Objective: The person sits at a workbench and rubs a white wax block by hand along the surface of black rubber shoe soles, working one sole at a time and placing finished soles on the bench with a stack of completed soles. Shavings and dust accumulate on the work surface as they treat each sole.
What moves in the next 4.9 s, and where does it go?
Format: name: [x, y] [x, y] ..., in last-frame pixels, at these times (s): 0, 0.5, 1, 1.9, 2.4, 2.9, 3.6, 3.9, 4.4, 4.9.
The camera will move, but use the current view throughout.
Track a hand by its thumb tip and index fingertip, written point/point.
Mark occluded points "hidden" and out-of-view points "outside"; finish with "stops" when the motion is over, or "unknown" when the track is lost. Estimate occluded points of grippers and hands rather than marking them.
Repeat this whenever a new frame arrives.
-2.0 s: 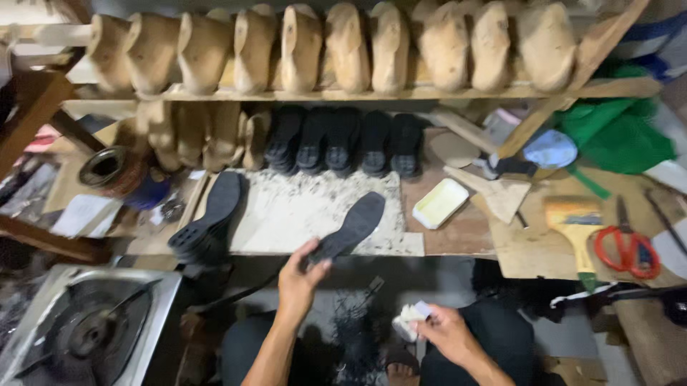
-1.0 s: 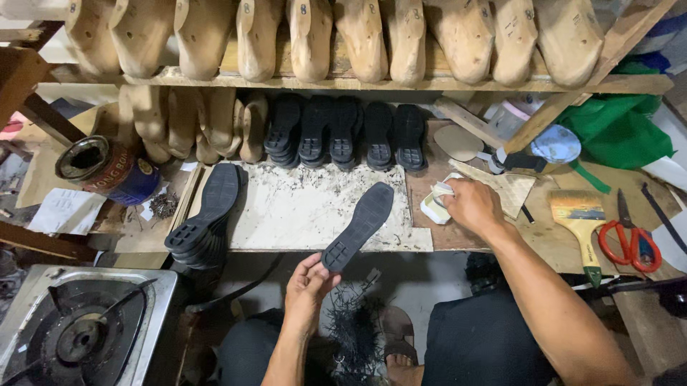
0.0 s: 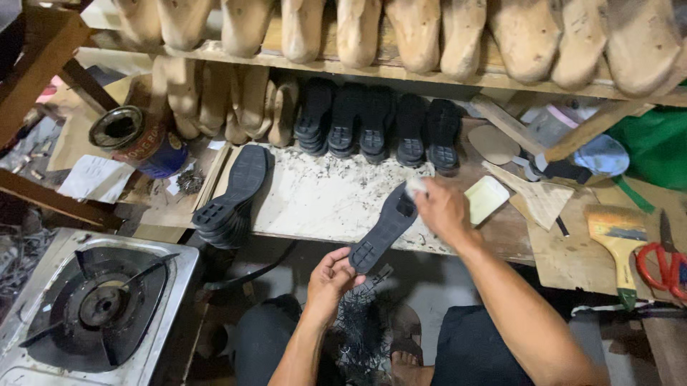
white wax block: [415, 187] [405, 178] [416, 187] [384, 213] [358, 243] [355, 271] [363, 262] [399, 212] [385, 196] [375, 267]
left hand: [350, 268]/[350, 251] [349, 268]/[349, 250] [349, 267]/[349, 250] [345, 264]/[347, 247] [345, 262]/[343, 245] [342, 265]/[338, 243] [339, 264]/[337, 246] stops
right hand: [414, 192]/[416, 182] [403, 184]/[402, 172] [419, 192]/[419, 182] [385, 217]/[382, 207] [365, 247]/[360, 237] [375, 275]/[355, 264] [374, 265]/[371, 252] [402, 215]/[402, 203] [390, 198]/[387, 189] [384, 274]/[382, 259]

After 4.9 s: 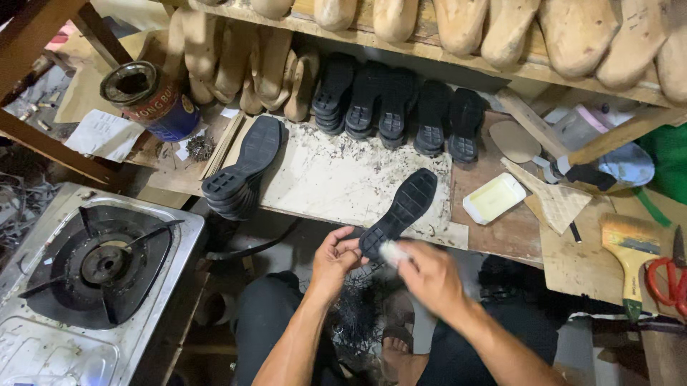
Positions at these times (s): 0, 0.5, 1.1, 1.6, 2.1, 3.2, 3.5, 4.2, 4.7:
white wax block: [393, 253] [413, 336] [414, 319] [413, 318] [414, 315] [461, 263] [424, 208] [423, 169] [415, 221]
black rubber sole: [400, 212] [381, 210] [374, 96] [370, 92] stops
black rubber sole: [248, 158] [248, 158] [248, 158] [248, 158] [248, 158] [392, 212] [389, 214] [395, 215] [395, 215]
left hand: [357, 250]/[354, 230] [350, 231]/[346, 207] [362, 110]/[349, 98] [356, 109]/[345, 98] [369, 136]/[360, 127] [370, 258]/[360, 231] [352, 254]/[348, 233] [354, 251]/[353, 235] [352, 255]/[354, 240]
right hand: [402, 261]/[401, 246] [416, 335]/[413, 323] [416, 323]/[416, 308] [413, 323]/[414, 312] [413, 322]/[413, 305] [462, 271]/[459, 263] [426, 215]/[431, 202] [426, 175]/[424, 161] [422, 226]/[421, 212]

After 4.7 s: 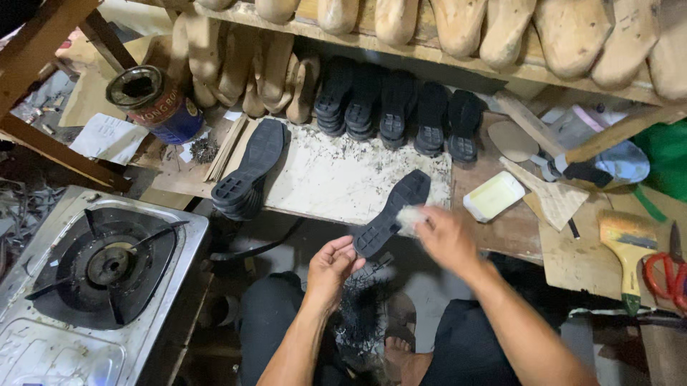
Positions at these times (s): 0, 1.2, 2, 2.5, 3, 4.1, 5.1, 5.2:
white wax block: [410, 219] [376, 260] [392, 226] [432, 175] [425, 161] [424, 318] stops
black rubber sole: [392, 214] [397, 208] [399, 206] [399, 209] [398, 210] [400, 127] [396, 109] [396, 109]
left hand: [350, 253]/[351, 238] [354, 248]/[348, 228] [354, 247]/[351, 230] [356, 246]/[354, 231] [357, 247]/[354, 230] [374, 150]/[365, 133] [365, 155]/[357, 141] [332, 174]/[325, 154]
right hand: [417, 224]/[416, 210] [401, 262]/[374, 250] [398, 230]/[396, 219] [432, 180]/[433, 170] [427, 165]/[428, 157] [426, 322]/[425, 313] [424, 322]/[420, 304] [423, 322]/[420, 305]

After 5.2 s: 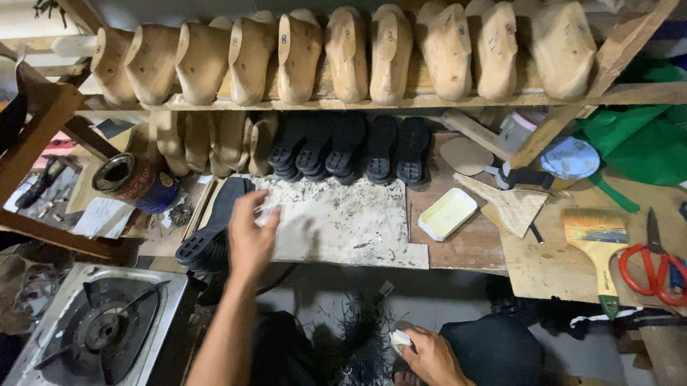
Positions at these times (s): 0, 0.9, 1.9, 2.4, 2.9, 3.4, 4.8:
white wax block: [400, 340] [401, 343] [437, 211] [415, 208] [383, 193] [348, 237] [365, 248]
black rubber sole: [215, 222] [359, 219] [362, 245] [363, 244] [362, 241] [359, 243] [367, 244]
left hand: [274, 214]/[264, 196] [333, 265]/[319, 241] [316, 285]/[315, 269] [317, 285]/[322, 269] [316, 280]/[321, 266] [318, 280]/[324, 267] [327, 287]/[329, 271]
right hand: [402, 347]/[400, 329] [404, 351]/[406, 342] [439, 215]/[439, 207] [413, 217]/[420, 208] [383, 202]/[385, 190] [356, 237]/[354, 227] [372, 253]/[371, 241]

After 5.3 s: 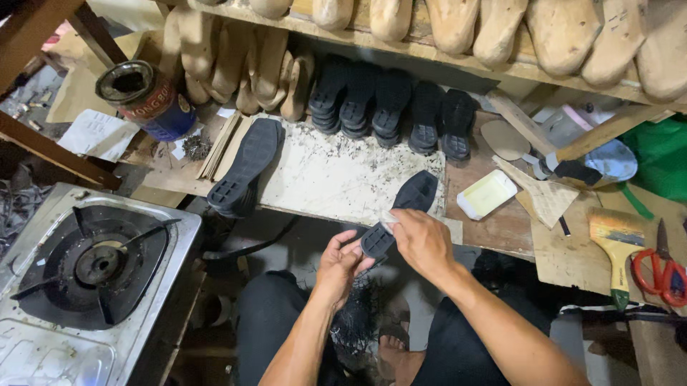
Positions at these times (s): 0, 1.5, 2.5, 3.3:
white wax block: [389, 221] [412, 219] [431, 180] [406, 360]
black rubber sole: [401, 212] [400, 215] [396, 218] [390, 231]
left hand: [358, 250]/[355, 233] [361, 252]/[356, 232] [355, 254]/[350, 235] [345, 268]/[339, 248]
right hand: [395, 223]/[392, 214] [422, 225]/[419, 212] [436, 189]/[433, 177] [411, 363]/[406, 351]

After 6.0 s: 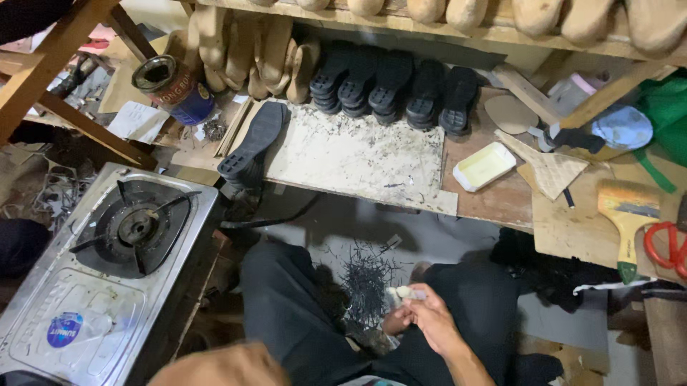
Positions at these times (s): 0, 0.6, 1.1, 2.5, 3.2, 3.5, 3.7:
white wax block: [404, 294] [425, 309] [427, 304] [497, 220] [483, 161] [484, 162] [490, 155]
black rubber sole: [254, 139] [254, 139] [259, 134] [385, 180] stops
left hand: outside [264, 278]/[269, 263] [241, 161]/[224, 150] [342, 211]/[331, 190] [337, 210]/[338, 193] [341, 212]/[342, 195] [347, 213]/[347, 194]
right hand: [408, 301]/[403, 291] [422, 320]/[419, 311] [422, 312]/[419, 304] [494, 226]/[496, 219] [483, 167]/[487, 157] [484, 169]/[488, 158] [484, 162]/[492, 152]

